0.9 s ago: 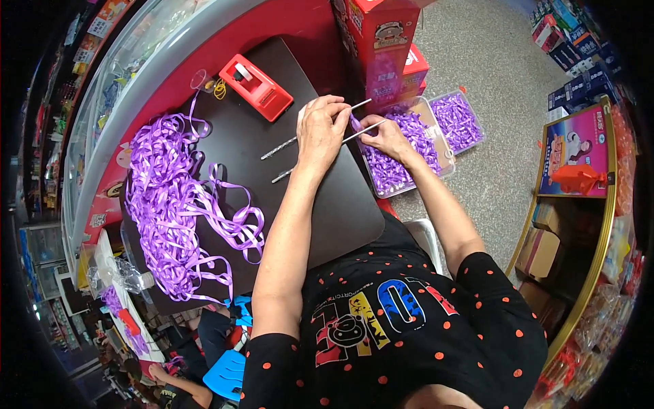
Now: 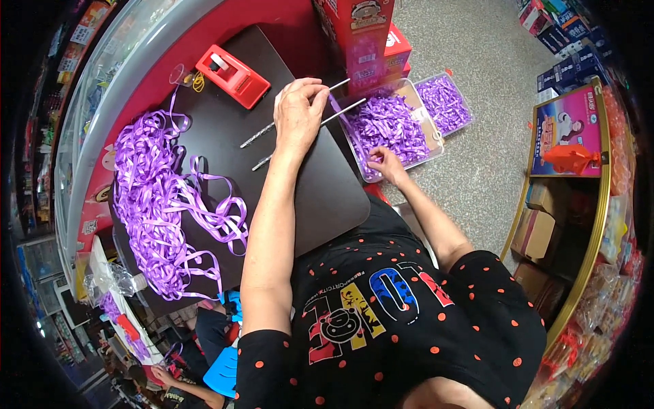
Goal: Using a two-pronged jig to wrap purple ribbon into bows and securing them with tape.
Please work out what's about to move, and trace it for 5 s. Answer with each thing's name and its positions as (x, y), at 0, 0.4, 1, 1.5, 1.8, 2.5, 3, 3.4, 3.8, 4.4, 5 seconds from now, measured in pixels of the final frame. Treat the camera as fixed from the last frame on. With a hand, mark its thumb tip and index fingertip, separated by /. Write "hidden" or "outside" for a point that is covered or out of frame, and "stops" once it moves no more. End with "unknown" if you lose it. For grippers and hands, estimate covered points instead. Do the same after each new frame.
purple ribbon strip: (347, 127) (355, 140) (374, 159) (386, 161) (329, 51) (324, 84) (354, 121) (350, 125) (332, 82) (340, 101) (337, 105)
left hand: (326, 91)/(324, 91) (325, 89)/(320, 86) (327, 85)/(324, 82) (329, 85)/(326, 82) (329, 87)/(327, 85) (319, 102)/(323, 90) (319, 100)/(325, 88) (321, 99)/(325, 87) (321, 99)/(323, 85) (296, 94)/(295, 72) (369, 140)/(381, 140)
right hand: (368, 166)/(370, 155) (381, 196)/(382, 190) (409, 238)/(409, 229) (446, 246)/(442, 226) outside (313, 34)/(305, 43) (402, 164)/(393, 154) (426, 153)/(397, 130) (357, 20)/(327, 13) (346, 70)/(339, 68) (365, 103)/(357, 107)

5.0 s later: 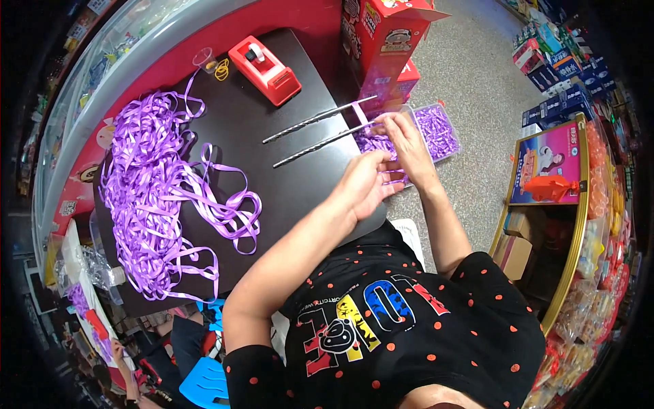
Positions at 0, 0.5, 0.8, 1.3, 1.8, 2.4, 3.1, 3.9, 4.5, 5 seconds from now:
small piece of clear tape: hidden hidden hidden hidden (277, 59) (284, 67) (324, 84) (395, 138) (404, 143) (360, 107)
left hand: (389, 152)/(398, 154) (355, 120)/(374, 121) (359, 122)/(380, 123) (345, 125)/(373, 124) (351, 121)/(379, 121) (347, 120)/(379, 111) (348, 122)/(371, 117) (390, 139)/(378, 117) stops
right hand: (388, 119)/(377, 121) (386, 115)/(377, 118) (385, 114)/(377, 117) (369, 74)/(361, 70) (278, 58)/(283, 64) (286, 66)/(292, 72) (326, 82)/(333, 83) (397, 137)/(400, 148) (410, 147)/(413, 148) (367, 111)/(373, 111)

